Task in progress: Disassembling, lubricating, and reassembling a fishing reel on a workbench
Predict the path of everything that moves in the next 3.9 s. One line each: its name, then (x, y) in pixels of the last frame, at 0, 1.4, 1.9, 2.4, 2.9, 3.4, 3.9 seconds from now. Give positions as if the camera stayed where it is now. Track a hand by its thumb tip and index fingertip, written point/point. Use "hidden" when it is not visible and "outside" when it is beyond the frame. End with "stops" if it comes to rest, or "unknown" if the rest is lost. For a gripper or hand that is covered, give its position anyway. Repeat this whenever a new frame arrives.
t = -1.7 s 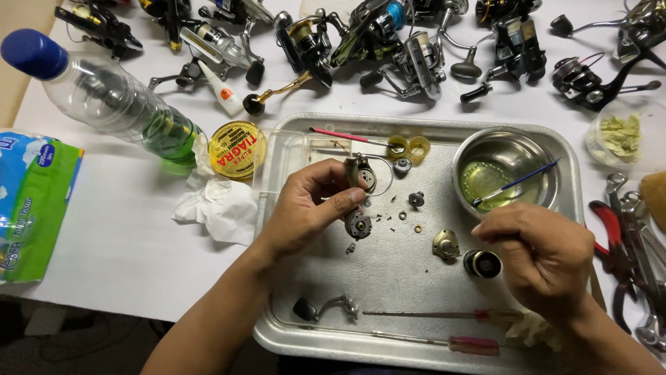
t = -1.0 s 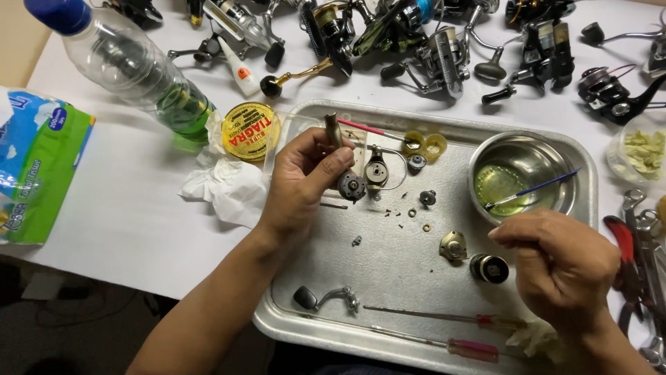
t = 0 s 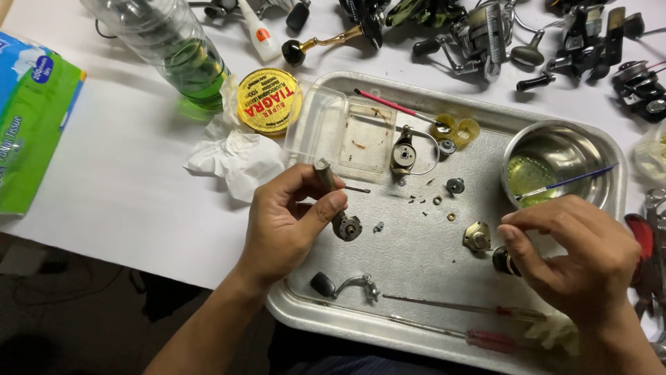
grey metal fishing reel body: (339, 211) (330, 208) (326, 204) (328, 207) (328, 207) (331, 207) (333, 205)
left hand: (343, 197)/(340, 191) (333, 193)/(331, 190) (330, 190)/(331, 188) (331, 189)/(329, 191) (331, 191)/(329, 189) (333, 190)/(327, 190) (336, 185)/(332, 186)
right hand: (508, 218)/(512, 226) (415, 105)/(397, 99) (389, 173)/(389, 162) (364, 151)/(360, 147) (380, 95)/(398, 111) (391, 107)/(398, 120) (372, 115)/(383, 111)

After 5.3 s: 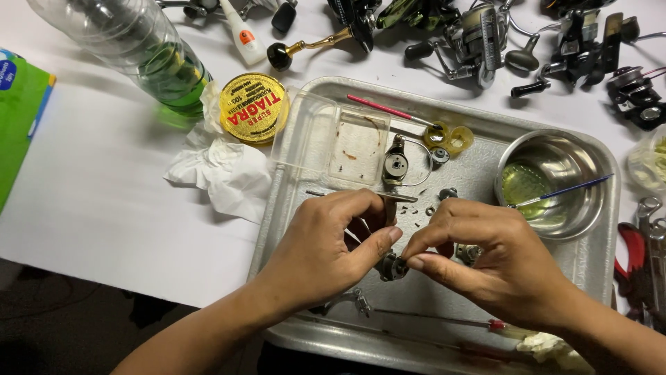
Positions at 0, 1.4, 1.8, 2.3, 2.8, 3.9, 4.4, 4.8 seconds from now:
grey metal fishing reel body: (390, 248) (386, 245) (384, 243) (382, 238) (377, 234) (377, 244) stops
screwdriver with pink handle: (447, 347) (447, 347) (447, 347) (447, 347) (447, 347) (440, 344) (532, 302) (508, 290)
left hand: (396, 235)/(384, 226) (390, 230)/(381, 224) (389, 226)/(379, 222) (390, 221)/(373, 223) (385, 219)/(380, 215) (388, 228)/(369, 222) stops
right hand: (411, 262)/(407, 258) (399, 259)/(394, 259) (405, 248)/(393, 247) (516, 247)/(509, 243) (503, 348)/(515, 344) (469, 360)/(462, 334) (587, 332)/(573, 302) (543, 312)/(535, 287)

